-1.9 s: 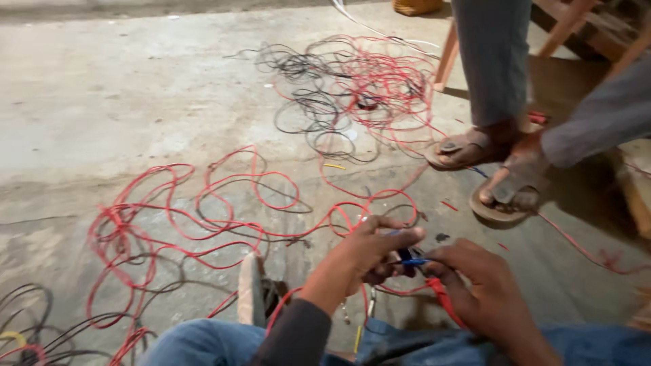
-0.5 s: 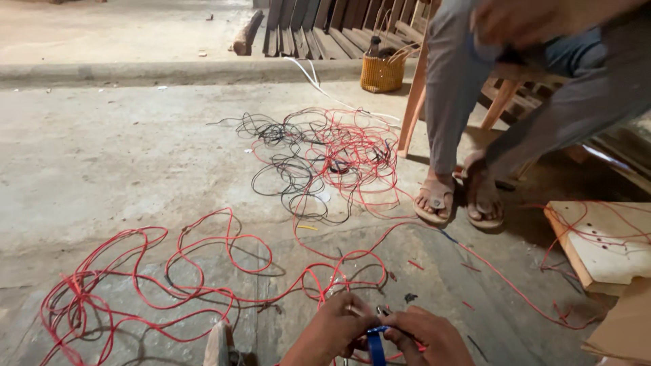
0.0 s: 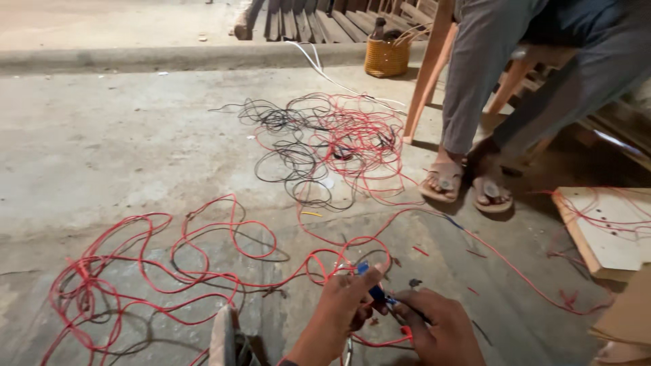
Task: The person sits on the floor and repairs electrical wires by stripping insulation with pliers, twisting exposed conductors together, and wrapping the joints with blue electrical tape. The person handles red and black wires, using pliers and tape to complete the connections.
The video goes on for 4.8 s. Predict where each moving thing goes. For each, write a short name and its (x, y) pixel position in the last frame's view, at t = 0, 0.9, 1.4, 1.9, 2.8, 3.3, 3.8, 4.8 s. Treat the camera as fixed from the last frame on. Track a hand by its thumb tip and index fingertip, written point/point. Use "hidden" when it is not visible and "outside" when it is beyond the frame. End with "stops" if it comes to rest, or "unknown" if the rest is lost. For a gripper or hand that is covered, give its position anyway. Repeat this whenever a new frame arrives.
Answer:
blue electrical tape roll: (370, 284) (373, 314) (390, 315) (389, 282) (401, 290) (397, 299) (366, 292) (383, 307)
red wire with taped joint: (391, 300) (393, 301) (391, 304) (407, 295) (396, 266) (386, 284) (379, 302) (386, 283)
left hand: (375, 270)/(374, 298) (369, 264)/(377, 317) (383, 279)/(381, 302) (384, 275)/(390, 302) (386, 290)/(391, 323) (372, 288)/(363, 284) (354, 305)/(356, 305) (369, 286)/(359, 285)
right hand: (403, 311)/(396, 299) (408, 303)/(404, 297) (409, 309)/(405, 295) (419, 300)/(414, 288) (434, 285)/(437, 277) (403, 299)/(399, 314) (378, 340)/(380, 293) (394, 303)/(391, 318)

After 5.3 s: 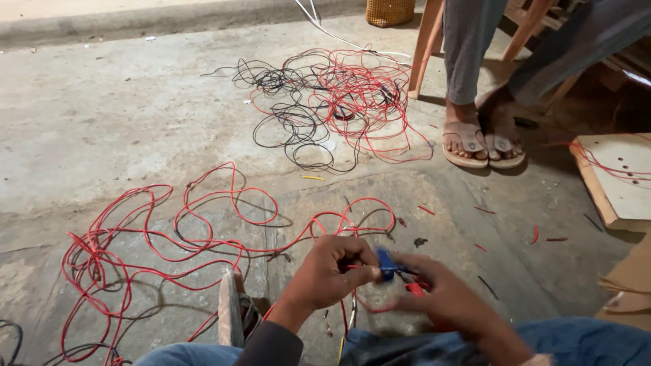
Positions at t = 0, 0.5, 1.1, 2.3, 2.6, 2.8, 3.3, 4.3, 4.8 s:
blue electrical tape roll: (386, 263) (388, 264) (412, 253) (399, 271) (426, 237) (390, 267) (385, 262) (398, 244) (396, 271)
red wire with taped joint: (395, 268) (389, 241) (390, 268) (392, 252) (403, 254) (394, 262) (389, 245) (394, 266) (388, 249)
left hand: (381, 275)/(376, 274) (371, 253)/(367, 254) (373, 279)/(370, 273) (385, 266)/(380, 251) (376, 267)/(390, 252) (377, 272)/(387, 255) (373, 256)/(370, 243) (378, 262)/(377, 256) (375, 247)/(374, 245)
right hand: (393, 296)/(387, 257) (394, 264)/(419, 255) (423, 291)/(408, 252) (399, 271)/(403, 265) (430, 279)/(422, 239) (393, 303)/(398, 254) (393, 264)/(404, 255) (400, 282)/(396, 248) (408, 268)/(424, 261)

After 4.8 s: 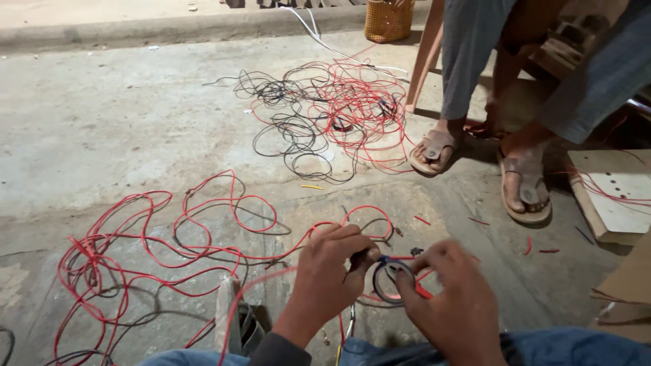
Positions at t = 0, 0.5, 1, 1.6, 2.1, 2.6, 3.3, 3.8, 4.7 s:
blue electrical tape roll: (393, 281) (421, 272) (409, 296) (416, 277) (401, 296) (408, 270) (387, 255) (398, 296) (368, 242)
red wire with taped joint: (384, 259) (396, 275) (402, 285) (386, 262) (396, 281) (394, 271) (387, 277) (394, 273) (393, 271)
left hand: (373, 257)/(371, 255) (375, 289)/(385, 282) (380, 291)/(389, 281) (376, 280)/(383, 261) (399, 283)/(394, 277) (389, 264)/(391, 286) (403, 265)/(381, 261) (385, 260)/(368, 250) (392, 242)/(381, 264)
right hand: (404, 278)/(420, 271) (447, 274)/(427, 280) (399, 318)/(396, 308) (424, 276)/(416, 275) (410, 301)/(407, 304) (423, 280)/(413, 255) (406, 295)/(402, 285) (406, 280)/(412, 276) (405, 282)/(406, 279)

